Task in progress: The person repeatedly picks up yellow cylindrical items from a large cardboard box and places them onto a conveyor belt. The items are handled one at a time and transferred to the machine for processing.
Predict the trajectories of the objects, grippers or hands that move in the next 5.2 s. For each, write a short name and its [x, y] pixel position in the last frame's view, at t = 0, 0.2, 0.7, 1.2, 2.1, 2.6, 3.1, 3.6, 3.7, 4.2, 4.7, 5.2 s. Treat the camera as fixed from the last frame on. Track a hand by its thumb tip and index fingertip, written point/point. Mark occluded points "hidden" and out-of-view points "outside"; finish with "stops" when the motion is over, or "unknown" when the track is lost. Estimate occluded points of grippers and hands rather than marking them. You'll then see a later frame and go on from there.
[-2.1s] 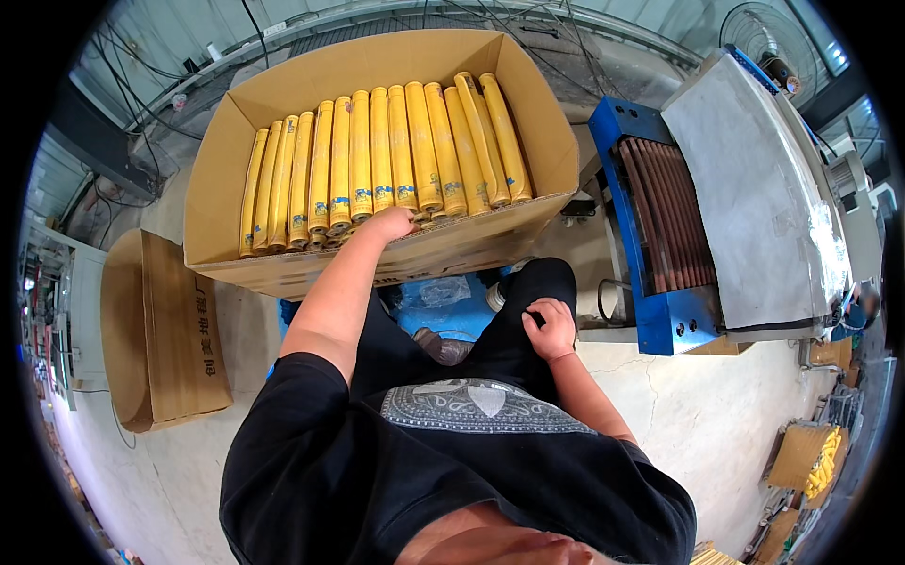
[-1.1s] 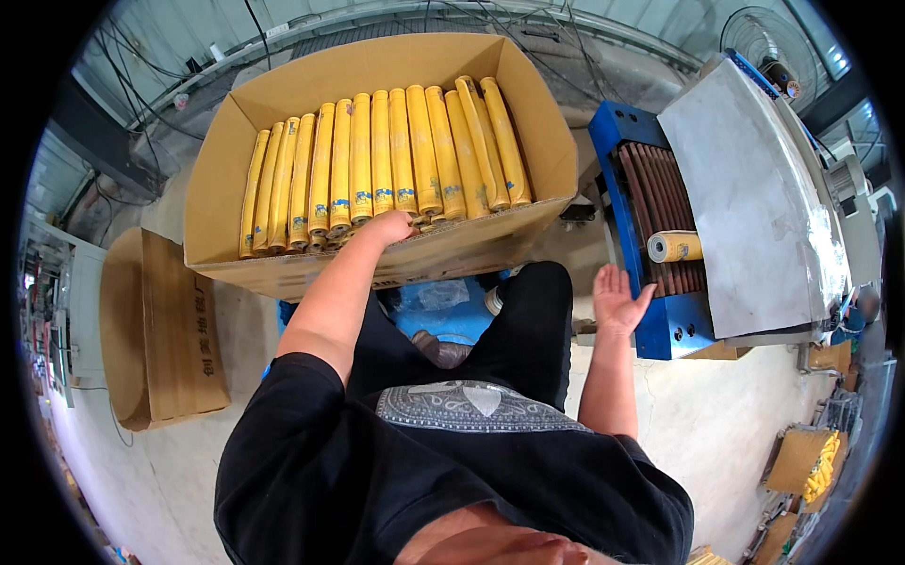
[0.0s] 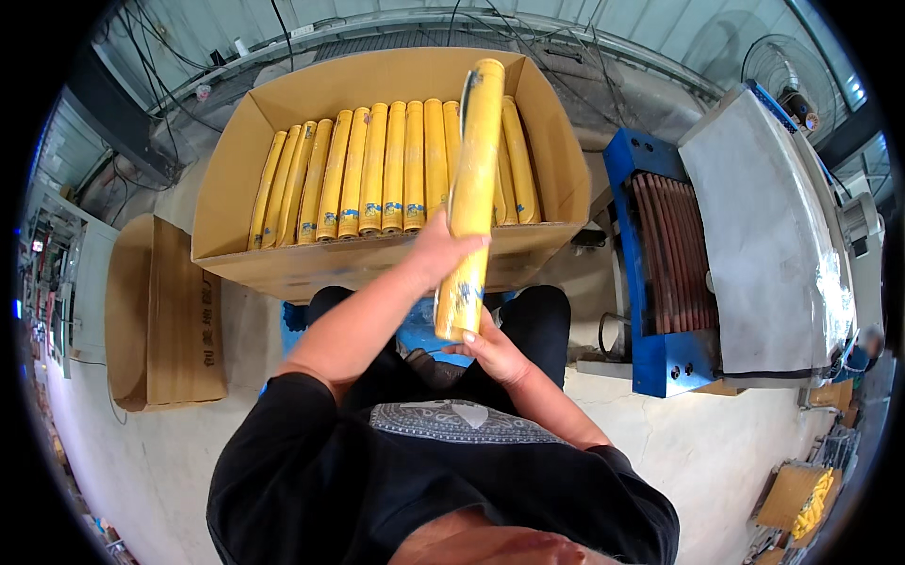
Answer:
yellow wrapped roll: [474, 191] [468, 132] [470, 154] stops
yellow wrapped roll: hidden [692, 279] [692, 279] [692, 279] [582, 272] [437, 114] [454, 146] [452, 146] [450, 147] [452, 156] stops
left hand: [487, 241]/[473, 220] [487, 151]/[471, 144] [430, 241]/[421, 236] [435, 234]/[428, 235] [531, 291]/[525, 251] [449, 151]/[435, 146] [477, 183]/[438, 170] [480, 186]/[457, 155] [477, 182]/[451, 153] [432, 213]/[433, 192] [435, 235]/[429, 226] [432, 239]/[426, 234]
right hand: [463, 337]/[455, 304] [474, 345]/[463, 317] [512, 331]/[494, 328] [564, 317]/[539, 309] [523, 318]/[528, 295] [491, 337]/[508, 292] [514, 339]/[522, 323] [512, 339]/[519, 325] [511, 338]/[516, 325] [519, 334]/[523, 324] [512, 342]/[519, 330] [516, 343]/[523, 331]

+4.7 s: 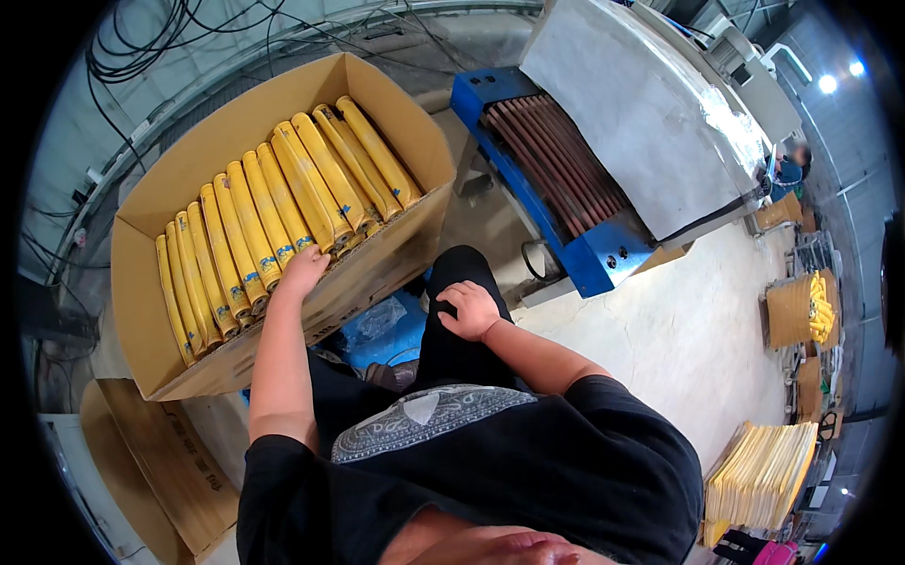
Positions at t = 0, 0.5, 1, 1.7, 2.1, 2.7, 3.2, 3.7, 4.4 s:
left hand: [328, 256]/[319, 251] [327, 261]/[320, 259] [311, 255]/[305, 256] [315, 259]/[309, 261] [316, 259]/[310, 259] [315, 260]/[308, 262] stops

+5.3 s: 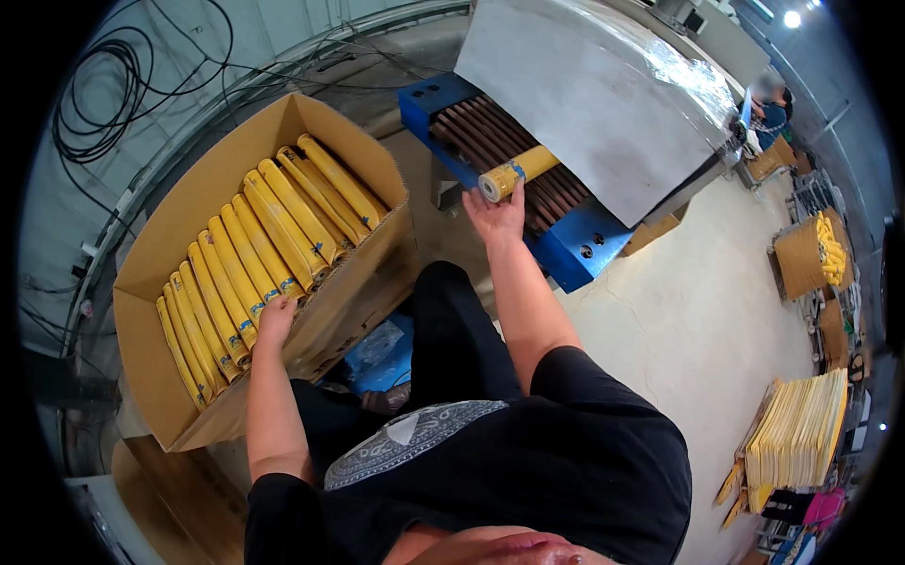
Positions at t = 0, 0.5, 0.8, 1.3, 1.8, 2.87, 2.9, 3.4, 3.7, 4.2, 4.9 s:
yellow wrapped roll: [519, 171] [370, 250] [246, 240] [266, 239] stops
yellow wrapped roll: hidden hidden hidden [528, 164] [528, 164] [308, 222] [284, 219] [232, 254] [234, 248] [240, 248] [245, 257]
left hand: [297, 301]/[291, 298] [387, 290]/[367, 254] [270, 260]/[251, 248] [300, 252]/[286, 239] [327, 262]/[317, 244] [342, 291]/[314, 259] [321, 284]/[291, 255] [261, 273]/[235, 262] [307, 312]/[293, 273] [293, 302]/[293, 272] [310, 315]/[300, 311]
right hand: [518, 179]/[493, 183] [362, 371]/[348, 351] [362, 372]/[347, 351] [422, 348]/[413, 333] [539, 192]/[501, 203] [389, 381]/[370, 356] [390, 374]/[374, 348] [427, 340]/[424, 324] stops

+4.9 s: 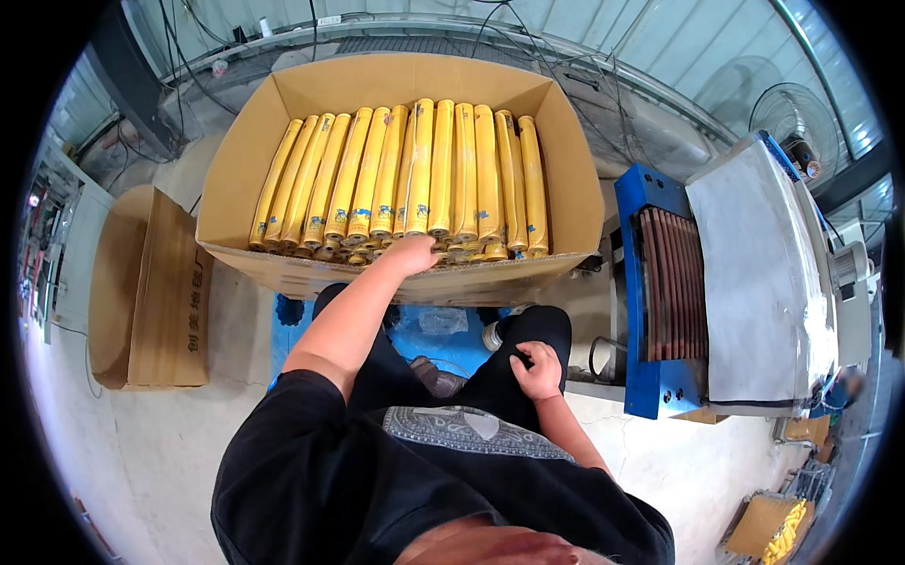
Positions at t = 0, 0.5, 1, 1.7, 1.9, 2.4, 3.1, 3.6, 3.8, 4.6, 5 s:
yellow wrapped roll: hidden hidden hidden hidden hidden hidden [697, 325] [697, 325] [697, 325] [615, 303] [482, 181]
left hand: [438, 260]/[428, 247] [434, 258]/[424, 247] [434, 255]/[427, 242] [433, 254]/[426, 239] [434, 254]/[426, 239] [432, 255]/[425, 241] [433, 255]/[425, 241] [431, 255]/[421, 246] [431, 254]/[421, 246] [524, 280]/[517, 247] [477, 238]/[454, 203]
right hand: [515, 359]/[520, 350] [519, 362]/[525, 353] [520, 361]/[525, 352] [520, 360]/[524, 352] [520, 360]/[525, 352] [519, 360]/[524, 352] [519, 361]/[524, 352] [638, 334]/[609, 321] [665, 322]/[632, 309] [539, 321]/[532, 303] [467, 332]/[458, 299]

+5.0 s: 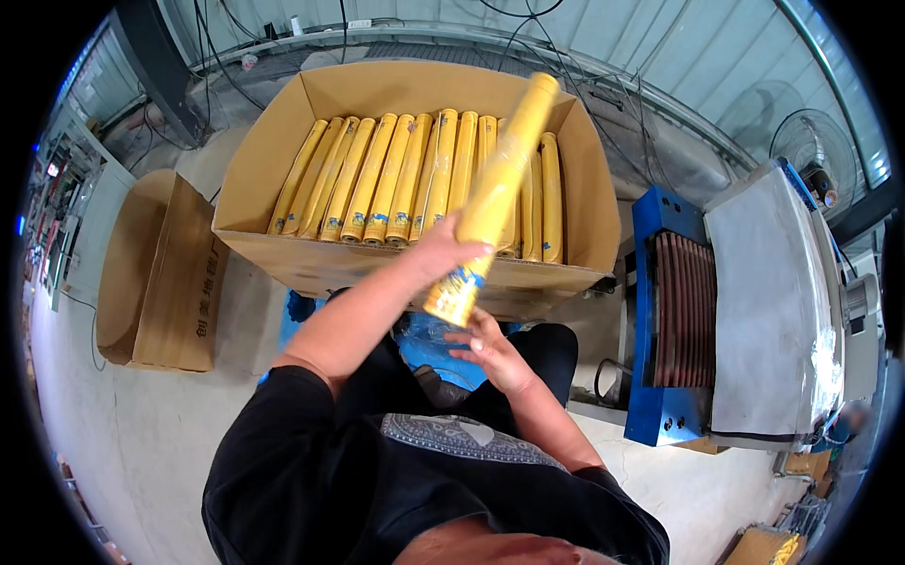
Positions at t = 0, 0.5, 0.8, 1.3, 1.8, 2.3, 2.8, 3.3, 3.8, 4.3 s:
yellow wrapped roll: [495, 195] [414, 144] [421, 168] stops
yellow wrapped roll: hidden hidden hidden hidden hidden hidden [708, 369] [708, 369] [689, 359] [617, 342]
left hand: [490, 252]/[470, 215] [420, 178]/[406, 164] [415, 216]/[404, 198] [422, 221]/[413, 206] [453, 267]/[442, 262] [453, 267]/[439, 265] [451, 264]/[438, 262] [452, 262]/[442, 255] [451, 262]/[440, 253] [520, 304]/[516, 276]
right hand: [472, 343]/[466, 310] [513, 382]/[511, 366] [523, 366]/[515, 355] [522, 364]/[513, 352] [544, 363]/[528, 355] [546, 364]/[530, 356] [546, 361]/[529, 353] [635, 366]/[611, 347] [681, 360]/[656, 335] [533, 361]/[534, 344]

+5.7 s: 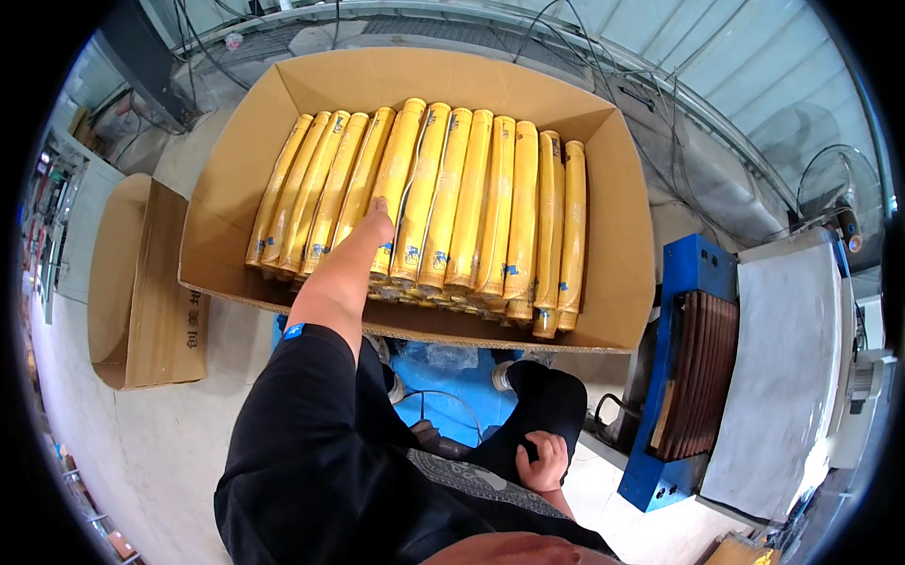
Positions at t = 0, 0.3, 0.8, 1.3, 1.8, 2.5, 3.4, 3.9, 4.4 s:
yellow wrapped roll: [392, 181] [410, 183] [402, 211] stops
left hand: [386, 225]/[378, 196] [406, 243]/[399, 215] [424, 286]/[423, 280] [433, 288]/[421, 296] [440, 299]/[433, 301] [437, 291]/[431, 298] stops

